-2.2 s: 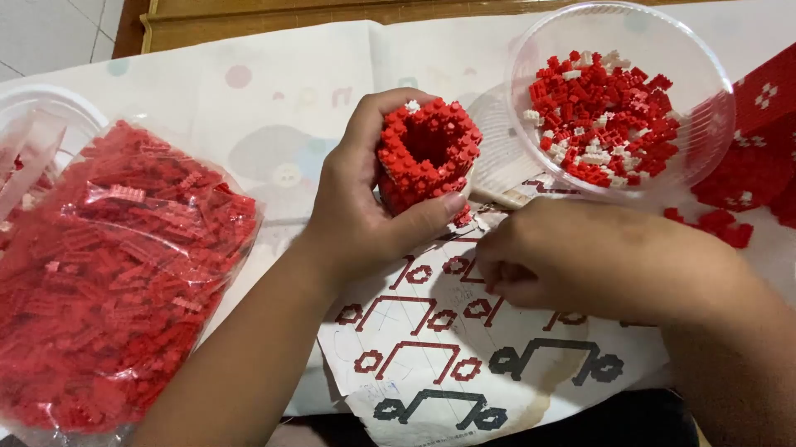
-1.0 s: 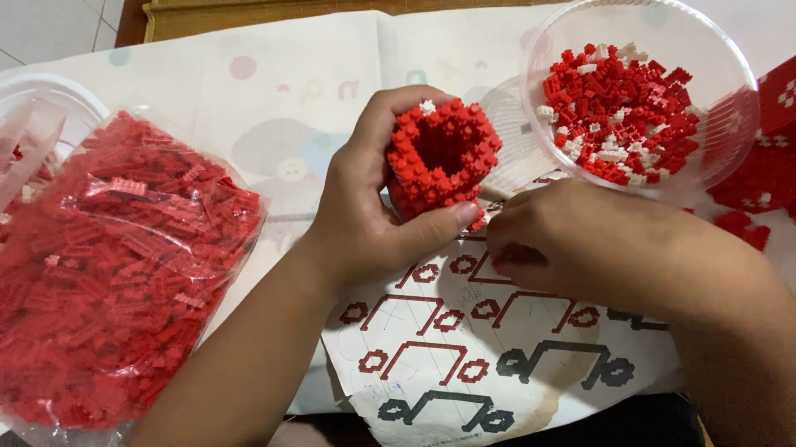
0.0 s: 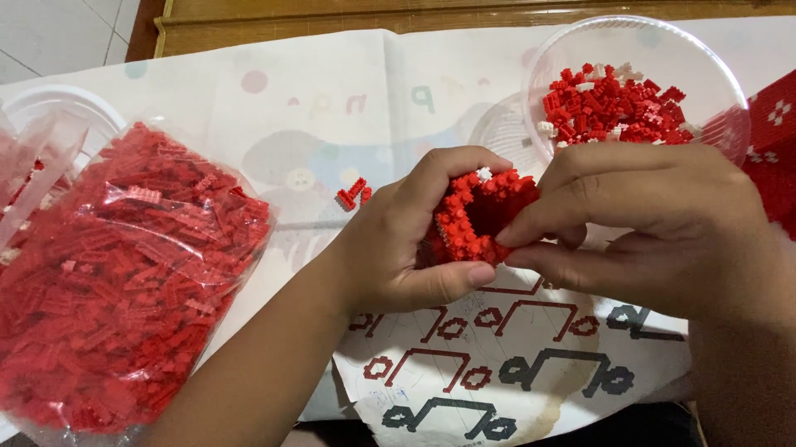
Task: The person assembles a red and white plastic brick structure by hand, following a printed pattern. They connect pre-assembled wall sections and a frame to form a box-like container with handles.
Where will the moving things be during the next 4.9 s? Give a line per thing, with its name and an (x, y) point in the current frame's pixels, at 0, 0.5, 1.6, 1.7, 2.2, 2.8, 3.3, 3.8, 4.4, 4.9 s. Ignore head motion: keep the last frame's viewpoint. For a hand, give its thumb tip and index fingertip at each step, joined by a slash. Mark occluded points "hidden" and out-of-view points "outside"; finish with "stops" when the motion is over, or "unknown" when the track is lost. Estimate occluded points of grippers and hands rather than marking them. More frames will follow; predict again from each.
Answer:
hollow red brick tube section: (483, 219) (478, 216) (483, 213) (483, 212) (477, 203) (476, 203) (472, 203) (460, 197) (436, 176) (456, 200)
left hand: (490, 272)/(502, 168) (487, 268)/(490, 167) (497, 269)/(492, 164) (495, 267)/(489, 163) (487, 250)/(483, 152) (481, 253)/(481, 157) (478, 253)/(478, 157) (465, 231)/(468, 145) (437, 207)/(443, 124) (452, 246)/(470, 156)
right hand: (505, 252)/(505, 236) (507, 260)/(509, 231) (498, 248)/(506, 233) (496, 252)/(508, 238) (496, 221)/(526, 237) (660, 158)/(623, 126) (580, 157)/(565, 142) (596, 129)/(591, 125) (519, 281)/(537, 290) (509, 277)/(532, 285)

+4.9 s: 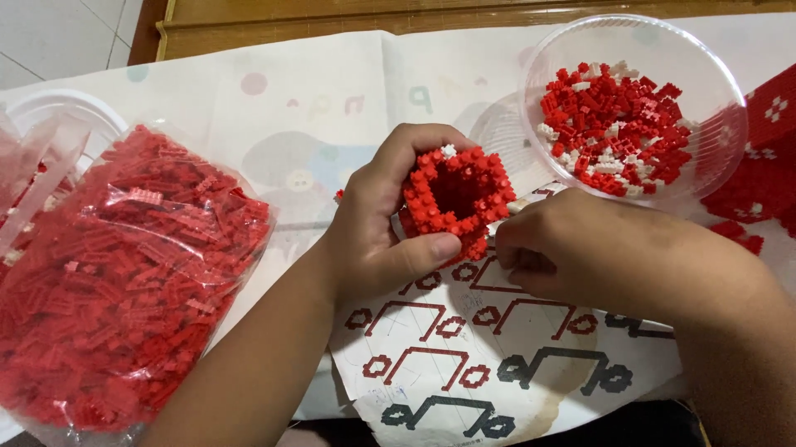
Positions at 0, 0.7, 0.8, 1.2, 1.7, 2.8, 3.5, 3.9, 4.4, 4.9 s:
hollow red brick tube section: (455, 199) (454, 191) (452, 188) (411, 172) (418, 175) (460, 226) (474, 237) (472, 232) (460, 226) (459, 228)
tiny white brick: hidden hidden hidden (543, 294) (546, 293) hidden (519, 267) (508, 259) (498, 252) (497, 256)
left hand: (452, 244)/(469, 155) (451, 235)/(460, 153) (449, 235)/(455, 151) (408, 184)/(407, 124) (419, 192)/(414, 115) (456, 275)/(475, 184) (487, 298)/(498, 190) (485, 289)/(496, 185) (470, 281)/(478, 185) (472, 283)/(479, 187)
right hand: (510, 276)/(533, 283) (514, 279)/(539, 279) (519, 273)/(535, 278) (563, 295)/(565, 293) (561, 294)/(565, 294) (553, 290)/(556, 290) (518, 256)/(524, 256) (503, 262)/(505, 253) (496, 268)/(497, 247) (498, 274)/(498, 250)

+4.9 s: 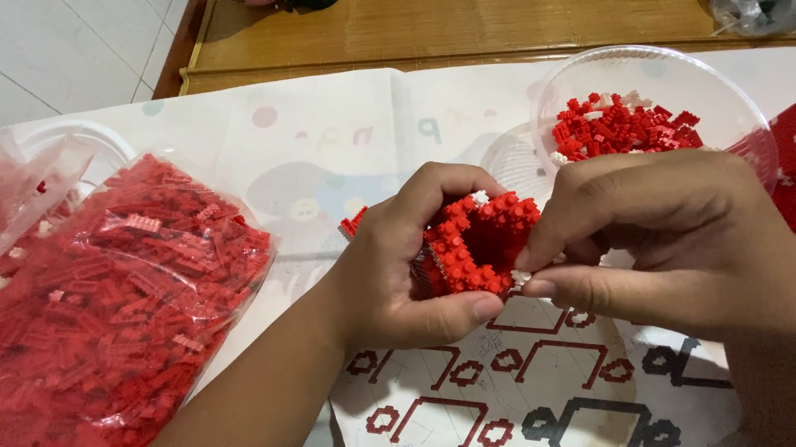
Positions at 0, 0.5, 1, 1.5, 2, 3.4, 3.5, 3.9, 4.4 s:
hollow red brick tube section: (476, 246) (479, 244) (482, 242) (459, 224) (448, 218) (440, 212) (437, 215) (436, 217) (444, 213)
small white mallet: (509, 229) (509, 229) (509, 229) (509, 229) (530, 233) (617, 120) (533, 192) (544, 190) (553, 160)
tiny white brick: (520, 278) (520, 276) (522, 273) (484, 219) (465, 206) (458, 214) stops
left hand: (492, 308)/(497, 202) (494, 305)/(498, 200) (497, 303)/(499, 198) (461, 238)/(482, 183) (471, 233)/(461, 153) (471, 249)/(447, 160) (475, 249)/(455, 163) stops
right hand: (522, 299)/(521, 271) (520, 291)/(523, 268) (510, 277)/(527, 267) (538, 219)/(543, 192) (575, 274)/(604, 283) (702, 177)/(654, 143) (625, 198)/(587, 175) (638, 190)/(588, 172) (653, 176)/(625, 155)

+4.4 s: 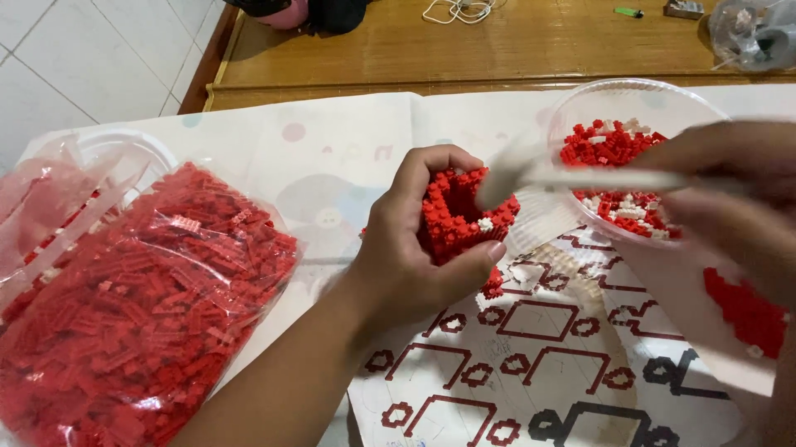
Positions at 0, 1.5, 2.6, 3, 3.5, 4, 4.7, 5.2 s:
hollow red brick tube section: (468, 221) (464, 220) (498, 268) (499, 266) (502, 261) (503, 264) (469, 214) (439, 203)
small white mallet: (566, 178) (605, 177) (712, 45) (648, 120) (581, 214) (582, 196) (545, 372) (515, 305)
tiny white brick: (485, 225) (483, 224) (511, 300) (514, 300) (520, 293) (516, 297) (483, 191) (435, 147)
left hand: (496, 254)/(478, 176) (496, 253)/(476, 173) (513, 332)/(514, 219) (519, 326)/(511, 170) (525, 315)/(515, 165) (516, 323)/(513, 169) (501, 225)/(460, 162) (448, 170)/(430, 151)
right hand: (657, 195)/(632, 176) (680, 199)/(660, 207) (773, 99)/(740, 124) (716, 157)/(683, 185) (654, 207)/(624, 208) (637, 191)/(630, 200) (595, 348)/(649, 360) (569, 302)/(603, 315)

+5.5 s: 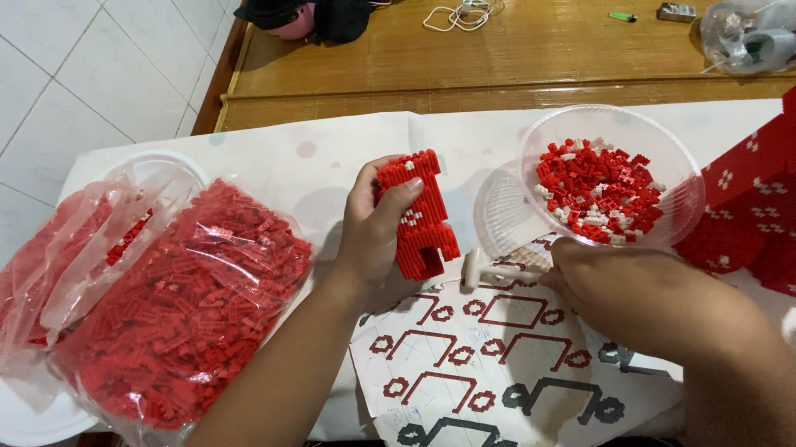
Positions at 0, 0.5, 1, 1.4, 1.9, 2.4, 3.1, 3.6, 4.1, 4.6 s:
hollow red brick tube section: (418, 214) (442, 233) (452, 247) (453, 245) (440, 212) (437, 197) (492, 246) (491, 254) (480, 223) (480, 229)
small white mallet: (500, 272) (506, 235) (505, 239) (504, 243) (502, 248) (502, 248) hidden hidden hidden hidden
tiny white brick: (409, 165) (446, 187) (464, 208) (464, 211) (425, 157) (395, 149) (430, 236) (427, 243) (416, 218) (411, 224)
left hand: (414, 180)/(409, 168) (433, 205)/(435, 175) (451, 226)/(456, 188) (450, 231)/(456, 187) (415, 172)/(425, 159) (399, 176)/(396, 162) (491, 269)/(467, 214) (491, 270)/(461, 221) (478, 261)/(450, 197) (485, 290)/(450, 190)
right hand: (547, 285)/(582, 288) (513, 276)/(549, 284) (483, 234)/(475, 205) (483, 229)/(473, 208) (457, 304)/(477, 161) (461, 276)/(482, 159) (581, 191)/(499, 205) (570, 221)/(495, 211) (496, 263)/(484, 187) (495, 263)/(488, 228)

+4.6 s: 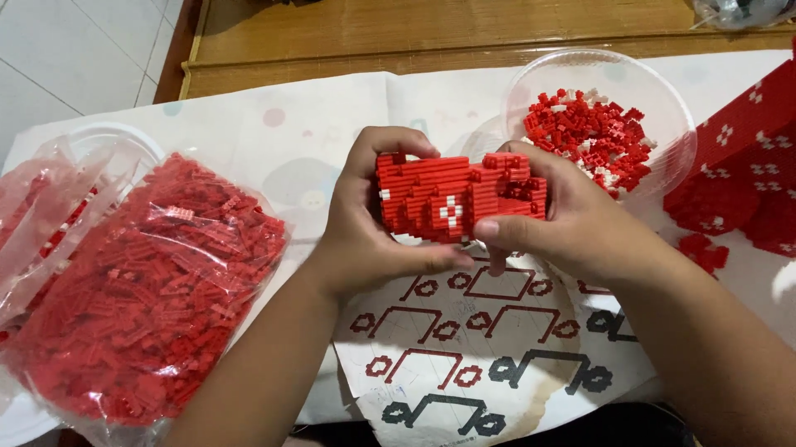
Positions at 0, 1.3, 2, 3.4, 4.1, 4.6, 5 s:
hollow red brick tube section: (460, 197) (449, 201) (471, 149) (694, 179) outside outside outside
tiny white brick: (384, 195) (370, 201) (416, 112) hidden hidden hidden hidden
large red and white brick box structure: (743, 159) (743, 159) (743, 159) outside hidden hidden hidden
left hand: (466, 264)/(424, 154) (464, 253)/(401, 159) (460, 171)/(416, 89) (709, 142)/(663, 27) outside outside outside
right hand: (477, 234)/(470, 197) (491, 232)/(461, 183) (495, 229)/(489, 152) outside outside outside outside

